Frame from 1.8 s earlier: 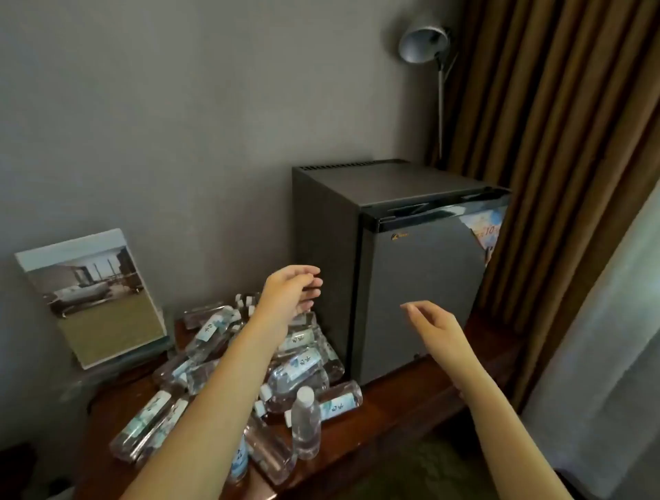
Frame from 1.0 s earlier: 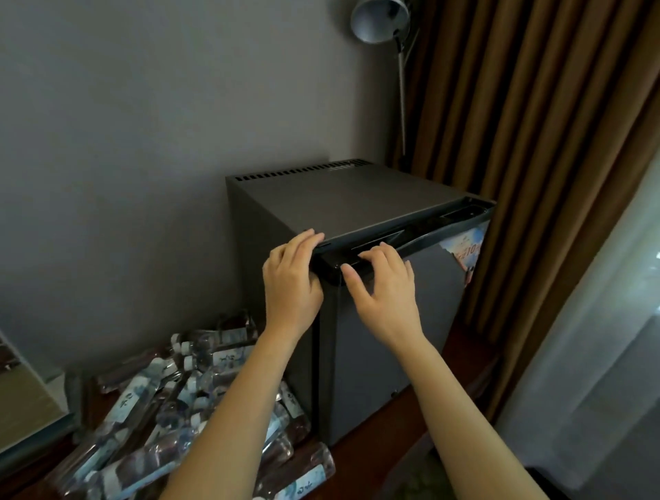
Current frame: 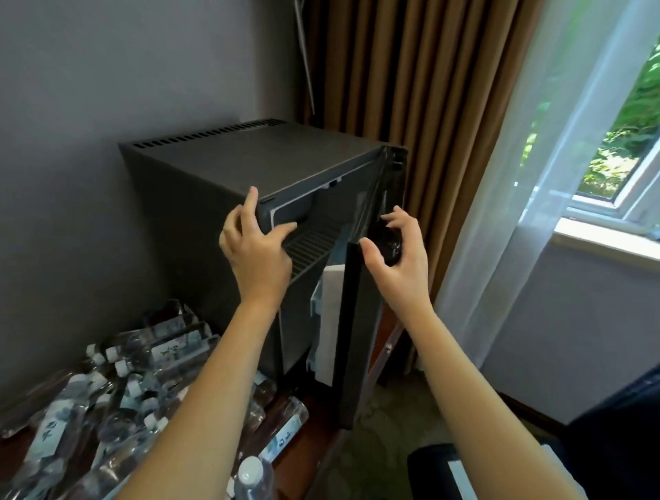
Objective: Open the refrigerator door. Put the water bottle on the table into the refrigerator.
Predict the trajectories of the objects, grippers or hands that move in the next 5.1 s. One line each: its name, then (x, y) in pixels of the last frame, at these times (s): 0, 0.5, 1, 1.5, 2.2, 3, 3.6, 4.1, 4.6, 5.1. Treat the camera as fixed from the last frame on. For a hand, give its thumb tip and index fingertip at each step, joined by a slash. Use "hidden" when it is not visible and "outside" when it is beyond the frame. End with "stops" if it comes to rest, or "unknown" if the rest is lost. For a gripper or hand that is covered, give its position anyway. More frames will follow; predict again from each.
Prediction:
mini refrigerator door: (361, 289) (429, 294) (471, 266) (469, 247) (463, 244) (387, 216) stops
clear water bottle with white and blue label: (252, 482) (252, 482) (252, 482) (252, 482) (252, 482) (252, 482) (252, 482) (261, 484) (267, 462) (259, 463)
left hand: (280, 236)/(287, 220) (451, 234)/(470, 208) (509, 223)/(547, 187) (465, 199)/(489, 167) (461, 195)/(482, 165) (336, 288)/(342, 282) (271, 436)/(267, 414) (278, 470)/(249, 451) (278, 476)/(249, 454) (286, 463)/(258, 439)
right hand: (362, 238)/(375, 224) (506, 252)/(501, 228) (598, 256)/(615, 238) (573, 229)/(591, 203) (563, 204)/(596, 200) (393, 243)/(396, 233) (308, 391)/(300, 379) (280, 472)/(243, 460) (286, 464)/(244, 444) (268, 465)/(243, 454)

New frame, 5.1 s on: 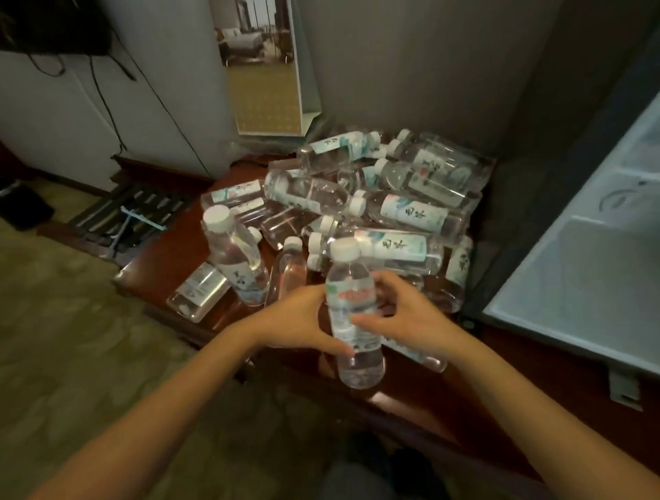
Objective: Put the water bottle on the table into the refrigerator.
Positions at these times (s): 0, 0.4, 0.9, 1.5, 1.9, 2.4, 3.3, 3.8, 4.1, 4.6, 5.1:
clear water bottle with white and blue label: (354, 314) (425, 361) outside outside outside outside outside stops
clear water bottle with white and blue label: (382, 248) (382, 248) (382, 248) (382, 248) (382, 248) (382, 248) (382, 248) (382, 248) (375, 248) (375, 254) (416, 205)
left hand: (358, 346)/(372, 295) (428, 439)/(421, 367) outside outside outside outside outside (378, 250)/(382, 235) (367, 290)/(374, 280) (379, 273)/(372, 276) (434, 232)/(398, 219)
right hand: (346, 319)/(350, 283) (437, 375)/(435, 332) outside outside outside outside outside (459, 260)/(448, 247) (399, 272)/(401, 221) (377, 278)/(400, 236) (398, 275)/(449, 194)

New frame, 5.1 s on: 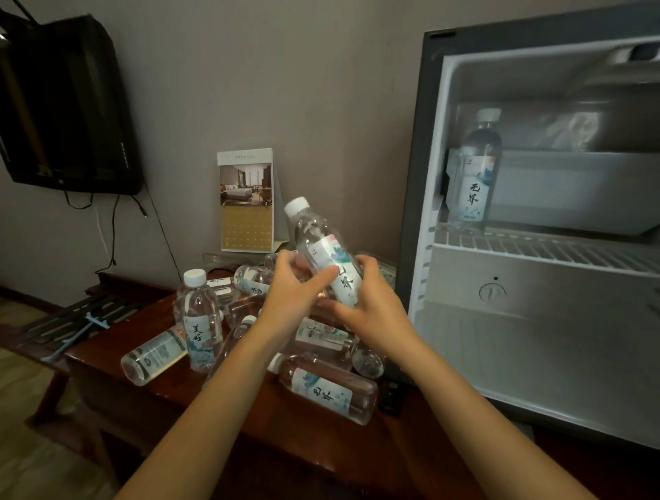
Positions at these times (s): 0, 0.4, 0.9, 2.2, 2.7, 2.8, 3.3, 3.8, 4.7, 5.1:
clear water bottle with white and blue label: (326, 255) (434, 218) (574, 169) (518, 181) (522, 174) stops
clear water bottle with white and blue label: (325, 387) (325, 387) (325, 387) (325, 387) (325, 387) (325, 387) (316, 382) (314, 381) (415, 396) (458, 400)
left hand: (335, 268)/(315, 262) (433, 252)/(403, 219) (578, 194)/(548, 177) (466, 228)/(500, 204) (345, 313)/(361, 313) (319, 330)/(338, 322) (295, 360)/(299, 344) (292, 374)/(295, 343) (409, 392)/(393, 350) (455, 396)/(448, 364)
right hand: (315, 299)/(348, 253) (411, 276)/(457, 193) (527, 214)/(602, 145) (489, 220)/(524, 195) (421, 286)/(414, 283) (382, 317)/(376, 315) (317, 408)/(318, 352) (322, 404)/(328, 354) (400, 431)/(412, 377) (436, 435)/(447, 375)

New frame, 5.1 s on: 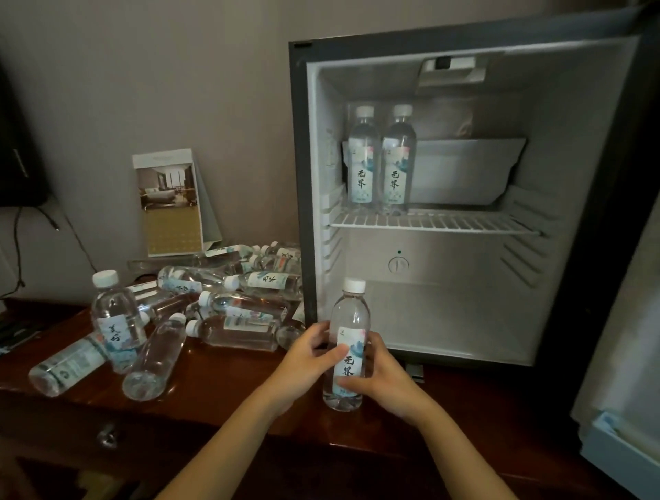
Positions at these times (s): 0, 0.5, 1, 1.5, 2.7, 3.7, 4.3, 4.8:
clear water bottle with white and blue label: (348, 346) (419, 218) (442, 169) (437, 163) (430, 163) stops
clear water bottle with floral label: (156, 359) (156, 359) (156, 359) (156, 359) (156, 359) (156, 359) (172, 346) (197, 357)
left hand: (348, 346)/(345, 322) (410, 232)/(406, 209) (437, 183)/(426, 161) (414, 192)/(427, 174) (374, 194)/(390, 193) (156, 342)/(146, 336) (142, 373)/(155, 348) (173, 348)/(180, 357)
right hand: (336, 381)/(348, 333) (397, 258)/(433, 207) (427, 212)/(455, 155) (426, 192)/(449, 154) (425, 197)/(435, 175) (212, 349)/(202, 349) (174, 364)/(200, 343) (201, 351)/(212, 349)

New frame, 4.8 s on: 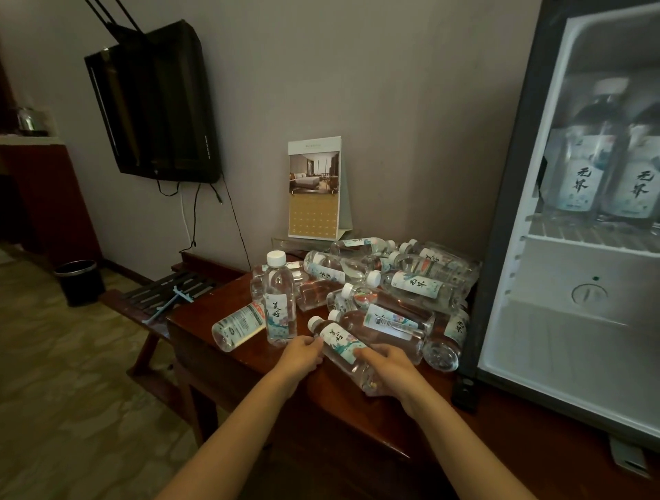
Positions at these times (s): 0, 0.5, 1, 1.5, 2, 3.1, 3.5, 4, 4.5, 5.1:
clear water bottle with floral label: (345, 353) (378, 335) (456, 360) (452, 372) (457, 375) (474, 354) (587, 297) outside outside outside
clear water bottle with floral label: (382, 332) (382, 332) (357, 358) (362, 359) (363, 361) (394, 362) (403, 317) stops
left hand: (321, 336)/(327, 347) (384, 319)/(365, 292) (419, 344)/(421, 336) (380, 381)/(378, 331) (361, 387)/(347, 336) (414, 330)/(437, 300) (579, 308)/(566, 268) outside outside outside
right hand: (351, 347)/(357, 346) (372, 372)/(378, 336) (427, 387)/(447, 341) (427, 408)/(445, 356) (429, 416)/(450, 364) (441, 389)/(457, 344) (538, 335)/(562, 276) outside outside outside

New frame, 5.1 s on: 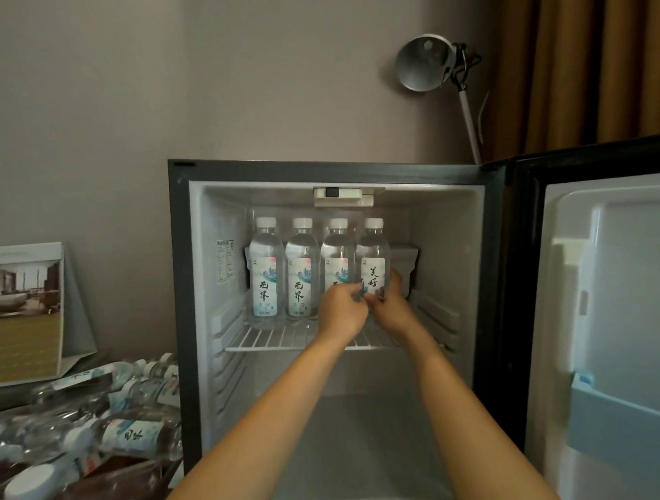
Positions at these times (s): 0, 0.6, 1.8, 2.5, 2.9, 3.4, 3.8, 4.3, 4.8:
clear water bottle with floral label: (31, 487) (31, 487) outside (339, 329) (414, 282) (405, 271) stops
left hand: (360, 298)/(358, 281) (265, 315)/(280, 304) outside (357, 367)/(328, 316) (433, 306)/(400, 282) (376, 312)/(387, 291) (375, 319)/(392, 301) (384, 319)/(398, 295) (357, 312)/(375, 297)
right hand: (366, 298)/(384, 268) (305, 317)/(304, 301) outside (324, 383)/(345, 322) (389, 315)/(427, 281) (385, 302)/(417, 283) (395, 307)/(428, 280) (407, 301)/(429, 268) (383, 310)/(404, 267)

